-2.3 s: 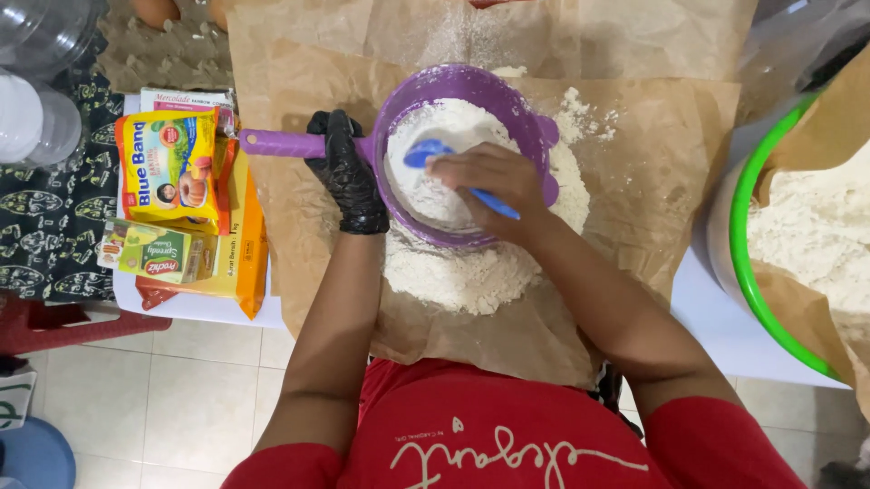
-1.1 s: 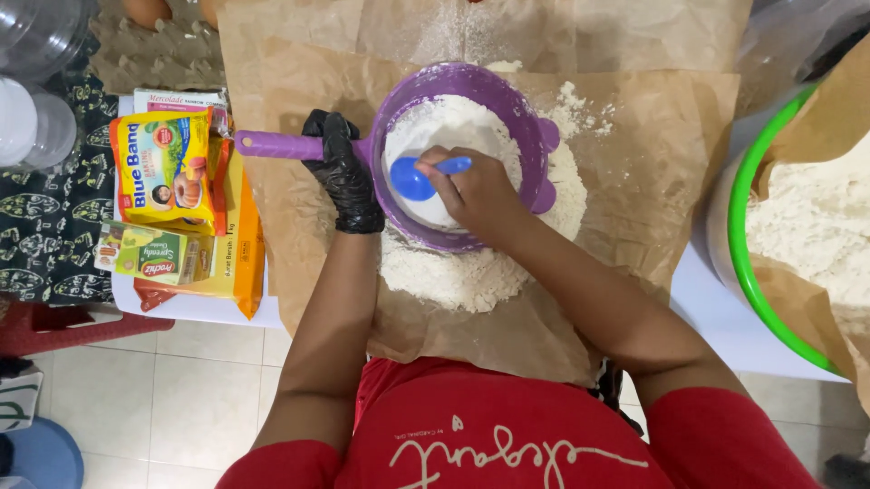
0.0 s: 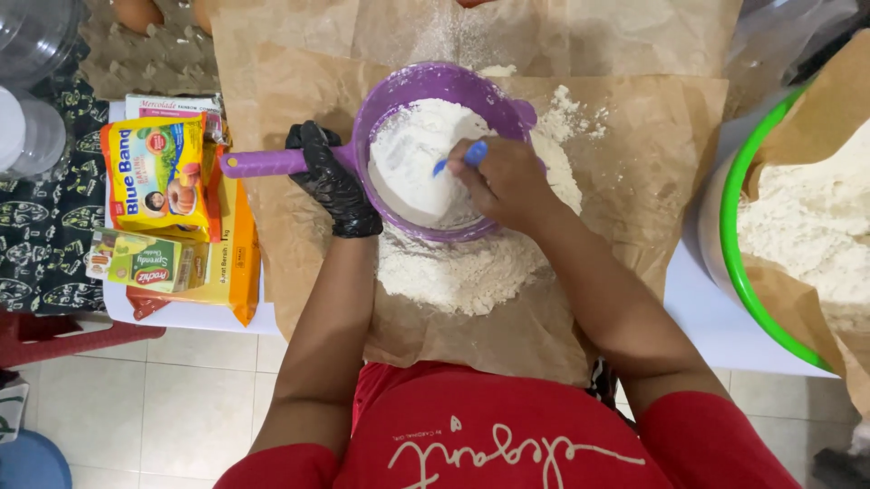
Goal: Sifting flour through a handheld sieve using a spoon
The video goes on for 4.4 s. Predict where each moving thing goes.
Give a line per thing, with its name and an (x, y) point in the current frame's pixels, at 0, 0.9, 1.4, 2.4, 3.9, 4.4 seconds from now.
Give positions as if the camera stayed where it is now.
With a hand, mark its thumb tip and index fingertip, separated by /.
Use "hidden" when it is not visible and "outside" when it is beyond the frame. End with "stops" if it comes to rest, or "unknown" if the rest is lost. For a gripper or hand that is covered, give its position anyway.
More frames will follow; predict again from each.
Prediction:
blue plastic spoon: (458, 162) (461, 158) (453, 149) (439, 180) (421, 173) (443, 161)
left hand: (312, 123)/(329, 140) (316, 125)/(323, 127) (323, 125)/(332, 123) (321, 120)/(326, 131) (331, 122)/(343, 139) (333, 124)/(344, 137)
right hand: (448, 162)/(453, 165) (459, 147)/(444, 162) (459, 137)/(446, 151) (436, 176)/(436, 176) (419, 172)/(422, 172) (441, 156)/(441, 158)

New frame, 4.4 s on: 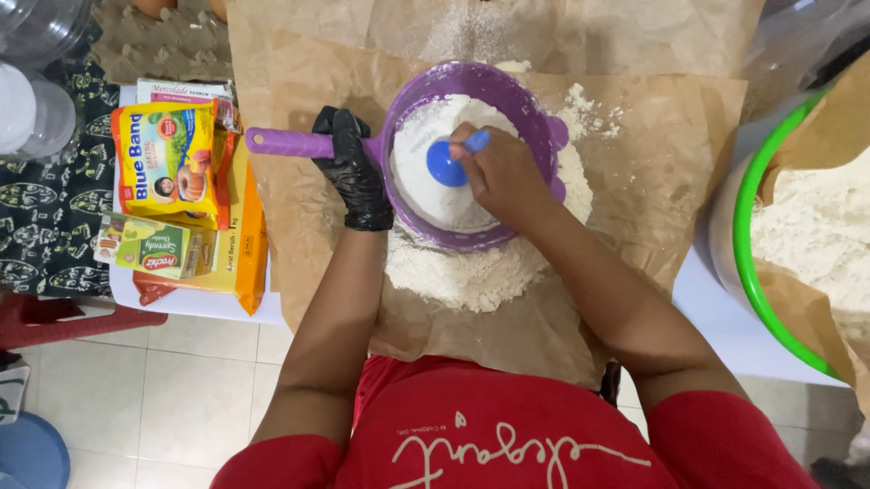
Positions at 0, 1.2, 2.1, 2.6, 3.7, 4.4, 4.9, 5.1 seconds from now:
blue plastic spoon: (457, 153) (437, 164) (432, 179) (468, 147) (465, 154) (462, 165) (440, 186) (453, 164)
left hand: (347, 113)/(357, 127) (346, 115)/(362, 131) (349, 111)/(363, 131) (339, 112)/(340, 113) (338, 116)/(343, 121) (343, 116)/(334, 112) (341, 113)/(344, 126) (340, 113)/(351, 126)
right hand: (455, 148)/(455, 151) (436, 165)/(436, 164) (429, 183)/(421, 182) (462, 141)/(464, 151) (464, 144)/(455, 154) (455, 158)/(452, 162) (433, 181)/(430, 182) (452, 158)/(447, 156)

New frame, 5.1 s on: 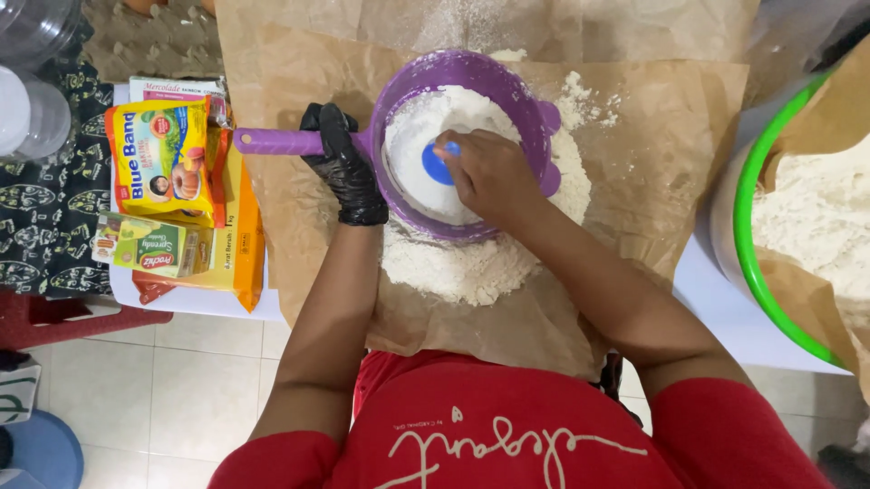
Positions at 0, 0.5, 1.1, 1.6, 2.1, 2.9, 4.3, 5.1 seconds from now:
blue plastic spoon: (444, 158) (451, 143) (477, 123) (476, 151) (450, 176) (486, 125) (473, 139) (452, 155)
left hand: (330, 109)/(342, 121) (334, 101)/(346, 122) (334, 109)/(339, 118) (331, 112)/(326, 104) (331, 110)/(327, 106) (323, 111)/(332, 137) (324, 108)/(335, 122) (330, 109)/(330, 116)
right hand: (443, 152)/(439, 149) (451, 140)/(443, 143) (467, 132)/(462, 129) (473, 147)/(471, 148) (439, 166)/(438, 174) (488, 111)/(481, 116) (465, 134)/(464, 137) (443, 145)/(450, 152)

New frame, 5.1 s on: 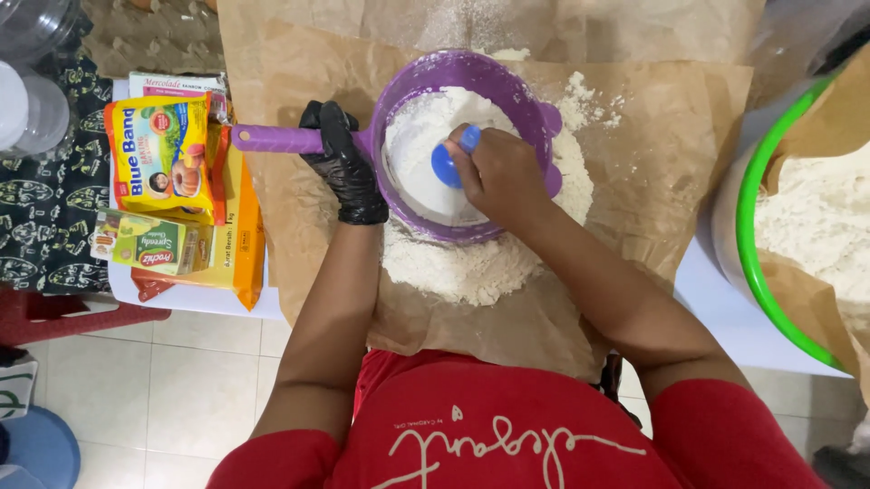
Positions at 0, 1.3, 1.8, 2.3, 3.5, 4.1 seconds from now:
blue plastic spoon: (455, 155) (477, 122) (466, 108) (480, 102) (487, 122) (461, 167)
left hand: (332, 107)/(333, 114) (333, 107)/(340, 138) (338, 104)/(342, 133) (343, 103)/(350, 115) (334, 114)/(320, 109) (326, 108)/(337, 110)
right hand: (447, 145)/(453, 152) (474, 122)/(465, 111) (468, 117)/(453, 90) (480, 106)/(463, 97) (478, 125)/(469, 123) (457, 175)/(470, 180)

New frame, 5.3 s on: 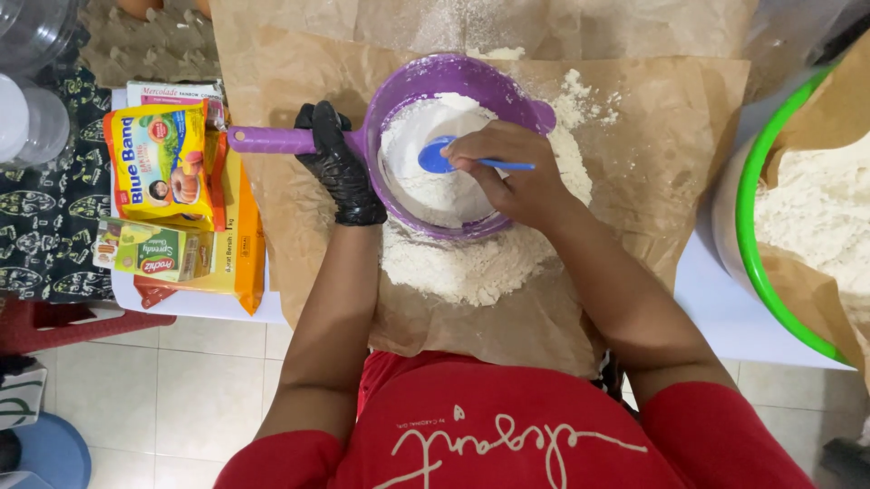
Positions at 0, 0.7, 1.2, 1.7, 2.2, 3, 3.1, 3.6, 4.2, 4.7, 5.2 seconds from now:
blue plastic spoon: (465, 160) (477, 139) (471, 147) (469, 146) (460, 169) (482, 150) (494, 168) (493, 169) (480, 154) (469, 176) (496, 164)
right hand: (454, 158)/(453, 165) (470, 128)/(472, 133) (463, 140)/(460, 141) (457, 139)/(459, 151) (444, 166)/(446, 174) (463, 146)/(463, 157) (473, 169)/(479, 186) (469, 176)/(475, 190) (469, 149)/(473, 153) (459, 169)/(461, 171) (484, 167)/(483, 169)

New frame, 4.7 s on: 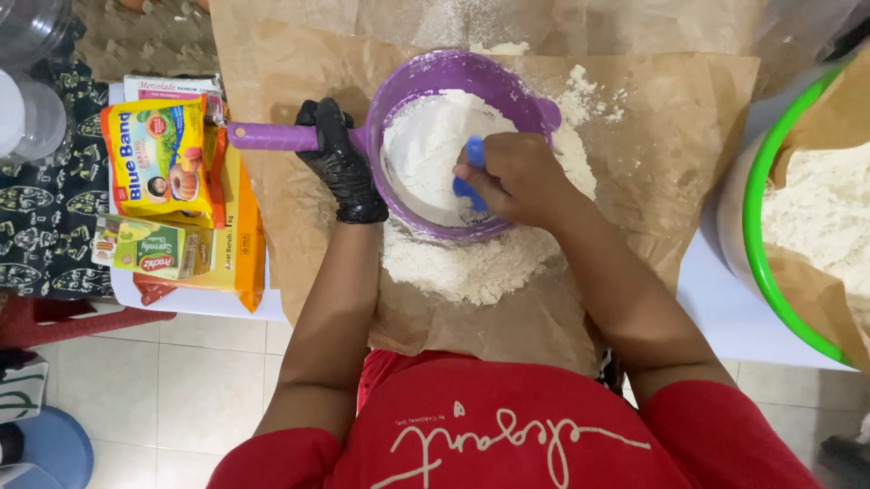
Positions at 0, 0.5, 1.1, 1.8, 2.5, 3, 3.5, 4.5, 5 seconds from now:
blue plastic spoon: (472, 174) (500, 161) (457, 189) (459, 166) (442, 150) (439, 175) (453, 186) (436, 167) (457, 164)
right hand: (462, 167)/(464, 168) (488, 165)/(487, 167) (444, 187)/(460, 200) (448, 174)/(443, 185) (439, 139)/(434, 154) (432, 161)/(438, 178) (442, 180)/(450, 188) (435, 160)/(452, 180) (448, 156)/(448, 158)

